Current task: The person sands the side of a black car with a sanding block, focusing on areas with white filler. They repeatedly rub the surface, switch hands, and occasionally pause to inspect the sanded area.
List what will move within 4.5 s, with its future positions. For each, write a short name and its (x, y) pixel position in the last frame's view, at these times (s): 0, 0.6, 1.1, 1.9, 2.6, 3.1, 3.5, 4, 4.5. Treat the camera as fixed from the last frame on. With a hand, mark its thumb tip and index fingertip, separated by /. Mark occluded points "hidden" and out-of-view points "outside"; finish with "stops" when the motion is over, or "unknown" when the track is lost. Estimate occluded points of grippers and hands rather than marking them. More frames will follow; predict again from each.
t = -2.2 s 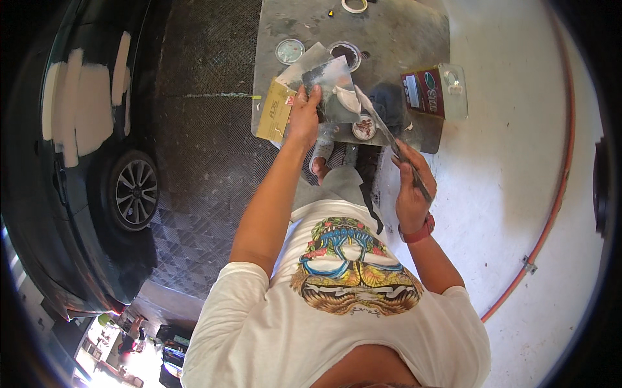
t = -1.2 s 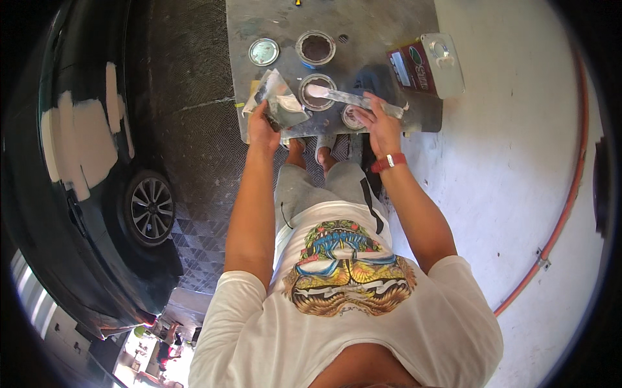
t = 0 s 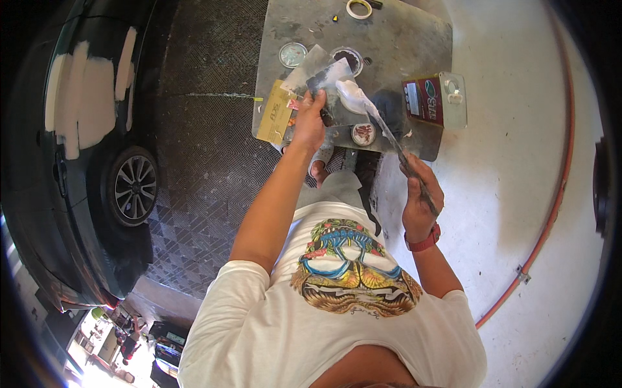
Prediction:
metal plate with a mound of filler: (335, 93) (337, 110) (333, 95) (294, 123) (172, 239) (171, 261) (160, 263) (155, 252) (177, 238)
flat metal filler spreader: (307, 70) (320, 74) (397, 58) (346, 115) (192, 263) (167, 264) (173, 264) (168, 298) (197, 271)
long metal mixing stick: (391, 139) (381, 93) (371, 90) stops
left hand: (321, 89)/(326, 82) (320, 97)/(321, 92) (307, 85)/(308, 75) (259, 124)/(265, 102) (153, 248)/(151, 225) (156, 267)/(154, 247) (147, 270)/(146, 251) (146, 258)/(144, 243) (162, 245)/(163, 225)
right hand: (408, 176)/(409, 159) (382, 97)/(370, 100) (408, 71)/(392, 38) (368, 139)/(333, 102) (212, 273)/(193, 270) (187, 268)/(154, 264) (194, 267)/(166, 266) (189, 305)/(168, 309) (208, 276)/(185, 256)

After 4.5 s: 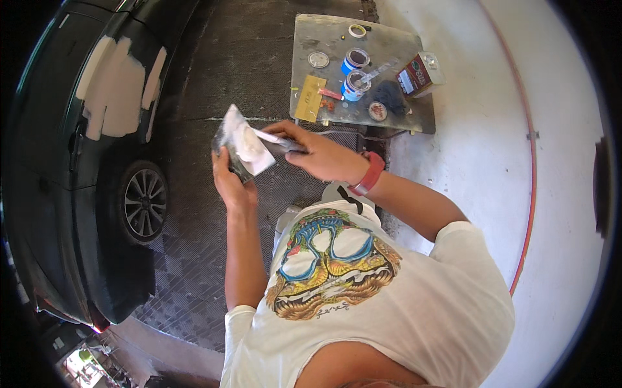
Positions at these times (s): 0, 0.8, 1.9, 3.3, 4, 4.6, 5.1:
metal plate with a mound of filler: (241, 145) (287, 139) (273, 167) (270, 161) (238, 206) (241, 239) (242, 244)
flat metal filler spreader: (279, 143) (313, 103) (277, 141) (264, 141) (218, 197) (214, 230) (214, 234)
red hardener tube: (330, 94) (330, 94) (330, 94) (314, 95) (255, 163) (232, 231) (228, 238)
left hand: (223, 147)/(226, 135) (265, 128)/(262, 126) (252, 168)/(265, 160) (251, 162)/(261, 156) (221, 215)/(229, 202) (223, 245)/(230, 232) (224, 249)/(230, 235)
right hand: (290, 150)/(273, 118) (317, 127)/(306, 110) (284, 143)/(280, 143) (317, 95)/(316, 96) (269, 160)/(265, 159) (235, 218)/(243, 212) (230, 229)/(242, 219)

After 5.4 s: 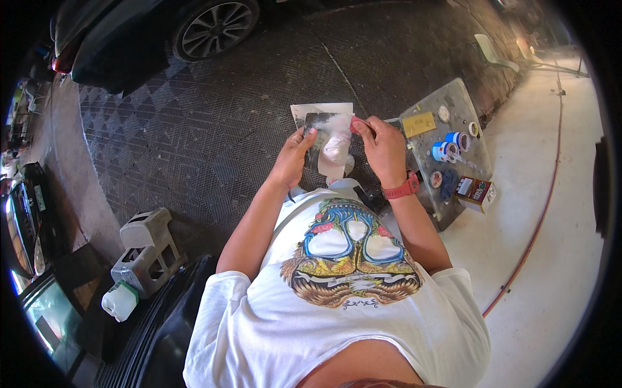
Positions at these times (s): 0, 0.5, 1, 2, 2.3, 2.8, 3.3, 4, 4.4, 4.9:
metal plate with a mound of filler: (328, 144) (330, 142) (333, 140) (370, 127) (395, 125) (414, 127) (417, 125) (371, 116) (383, 106) (389, 67)
flat metal filler spreader: (320, 110) (326, 107) (329, 102) (363, 92) (390, 93) (410, 96) (413, 93) (368, 90) (382, 76) (422, 36)
red hardener tube: (357, 126) (356, 124) (360, 121) (414, 110) (439, 109) (452, 109) (452, 106) (417, 124) (443, 123) hidden
left hand: (315, 128)/(324, 126) (315, 127)/(327, 125) (317, 122)/(331, 122) (359, 111)/(365, 112) (388, 109)/(390, 112) (409, 112)/(409, 112) (412, 110)/(412, 110) (364, 107)/(361, 104) (377, 96)/(375, 91) (378, 54)/(375, 51)
right hand: (356, 124)/(364, 130) (356, 124)/(364, 129) (358, 122)/(369, 128) (413, 118)/(417, 124) (429, 115)/(432, 120) (440, 112)/(435, 115) (439, 109)/(437, 113) (414, 121)/(415, 123) (413, 102)/(406, 97) (432, 50)/(425, 31)

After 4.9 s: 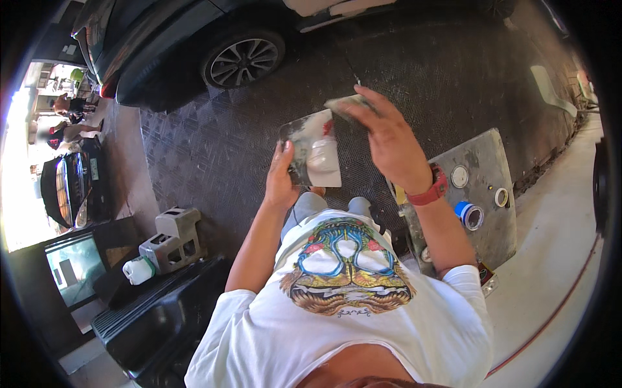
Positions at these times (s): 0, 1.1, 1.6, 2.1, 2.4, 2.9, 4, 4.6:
metal plate with a mound of filler: (311, 150) (198, 79) (205, 71) (196, 78) (185, 88) (187, 96) (195, 89) (239, 73)
flat metal filler spreader: (348, 107) (220, 63) (242, 58) (208, 35) (190, 80) (176, 58) (198, 77) (277, 66)
left hand: (287, 141)/(301, 131) (185, 86)/(192, 79) (182, 76)/(194, 65) (171, 84)/(185, 79) (170, 97)/(170, 97) (171, 104)/(176, 100) (176, 96)/(184, 89) (220, 68)/(238, 64)
right hand: (370, 123)/(352, 100) (223, 62)/(219, 45) (233, 42)/(232, 36) (214, 38)/(199, 29) (200, 83)/(184, 92) (193, 61)/(171, 67) (205, 81)/(190, 66) (280, 51)/(281, 41)

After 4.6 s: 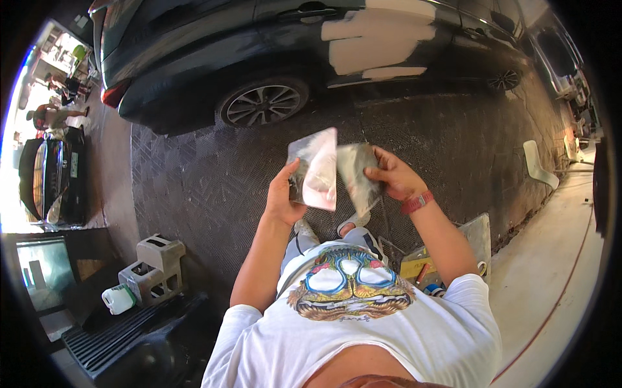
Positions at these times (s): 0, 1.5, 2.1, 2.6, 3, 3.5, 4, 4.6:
metal plate with a mound of filler: (313, 169) (455, 98) (450, 61) (464, 70) (485, 93) (462, 89) (447, 94) (408, 105)
flat metal filler spreader: (358, 177) (486, 111) (482, 71) (491, 80) (500, 84) (485, 91) (468, 87) (447, 100)
left hand: (294, 158)/(310, 154) (450, 86)/(442, 84) (444, 51)/(442, 50) (461, 64)/(453, 60) (479, 78)/(472, 76) (464, 84)/(445, 80) (442, 86)/(432, 81) (401, 99)/(388, 97)
right hand: (368, 165)/(362, 145) (492, 127)/(487, 111) (487, 88)/(480, 69) (495, 87)/(489, 75) (502, 85)/(493, 77) (490, 104)/(484, 95) (476, 102)/(466, 89) (455, 113)/(442, 98)

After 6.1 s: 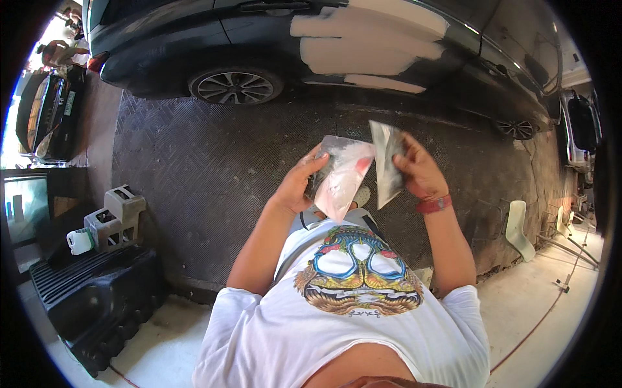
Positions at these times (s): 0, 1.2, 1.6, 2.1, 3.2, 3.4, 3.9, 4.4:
metal plate with a mound of filler: (341, 176) (314, 137) (330, 147) (285, 126) (191, 132) (189, 134) (152, 128) (141, 122)
flat metal filler spreader: (388, 162) (360, 149) (380, 123) (311, 158) (203, 111) (200, 114) (162, 111) (152, 109)
black car door with filler patches: (367, 37) (367, 37) (367, 37) (367, 37) (368, 34) (368, 32) (373, 54) (366, 70)
left hand: (320, 151)/(328, 138) (299, 131)/(302, 119) (309, 132)/(308, 122) (265, 121)/(268, 109) (175, 136)/(187, 127) (174, 138)/(186, 129) (138, 131)/(149, 126) (129, 121)/(138, 122)
right hand: (393, 158)/(388, 138) (374, 166)/(349, 143) (385, 148)/(365, 127) (333, 172)/(300, 156) (263, 24)/(272, 13) (267, 31)/(273, 18) (303, 93)/(310, 74) (292, 170)/(304, 168)

